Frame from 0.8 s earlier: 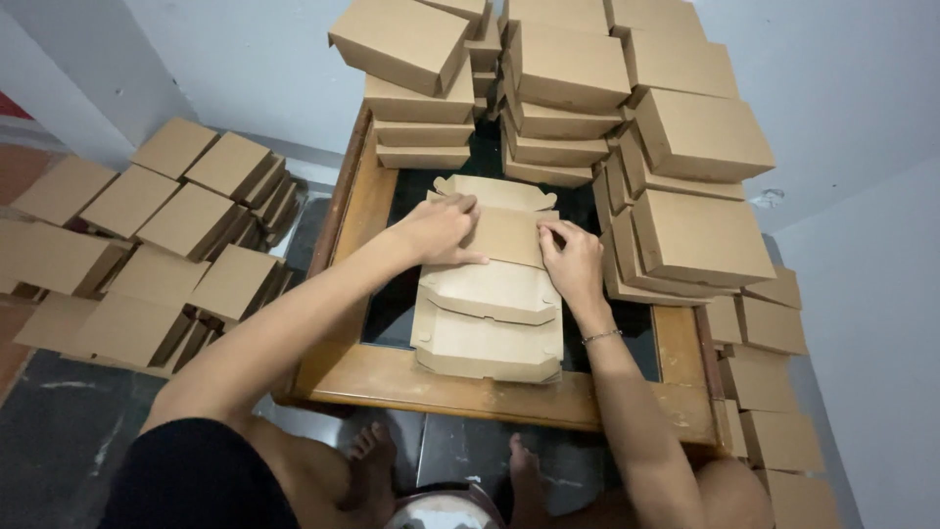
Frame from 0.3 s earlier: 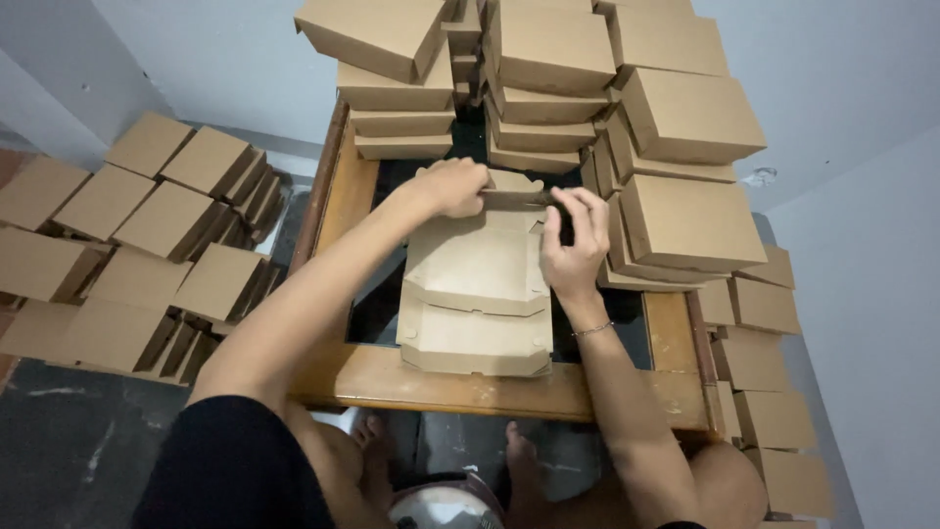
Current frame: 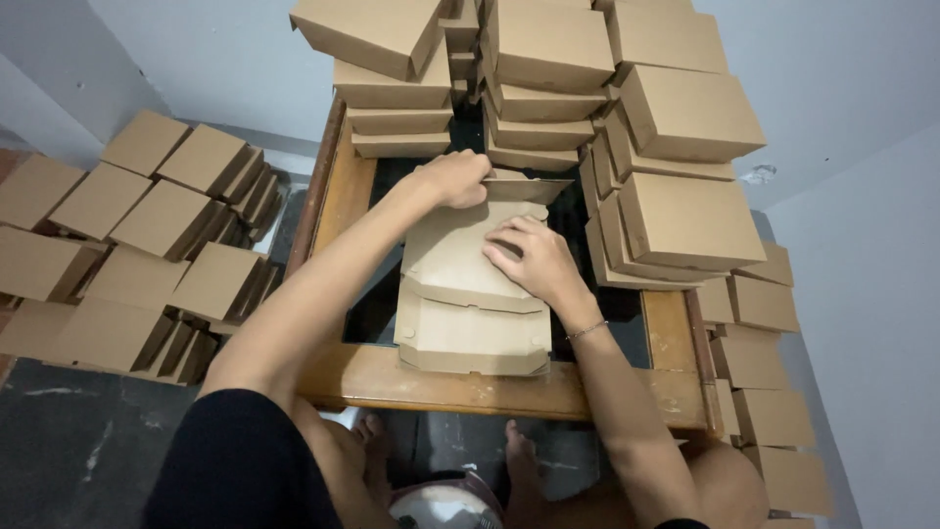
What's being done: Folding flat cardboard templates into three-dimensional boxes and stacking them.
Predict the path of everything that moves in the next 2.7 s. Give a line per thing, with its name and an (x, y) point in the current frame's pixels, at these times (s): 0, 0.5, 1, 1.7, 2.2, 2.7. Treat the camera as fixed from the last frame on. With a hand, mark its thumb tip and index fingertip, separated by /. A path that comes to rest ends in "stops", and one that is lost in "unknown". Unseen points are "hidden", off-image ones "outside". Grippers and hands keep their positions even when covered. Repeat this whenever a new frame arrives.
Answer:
left hand: (480, 197)/(476, 195) (477, 194)/(480, 197) (466, 216)/(471, 214) (493, 287)/(493, 246) (465, 243)/(472, 205) (494, 295)/(510, 250)
right hand: (486, 248)/(485, 239) (489, 250)/(488, 226) (553, 206)/(545, 214) (504, 231)/(499, 216) (512, 230)/(510, 222) (533, 233)/(519, 228)

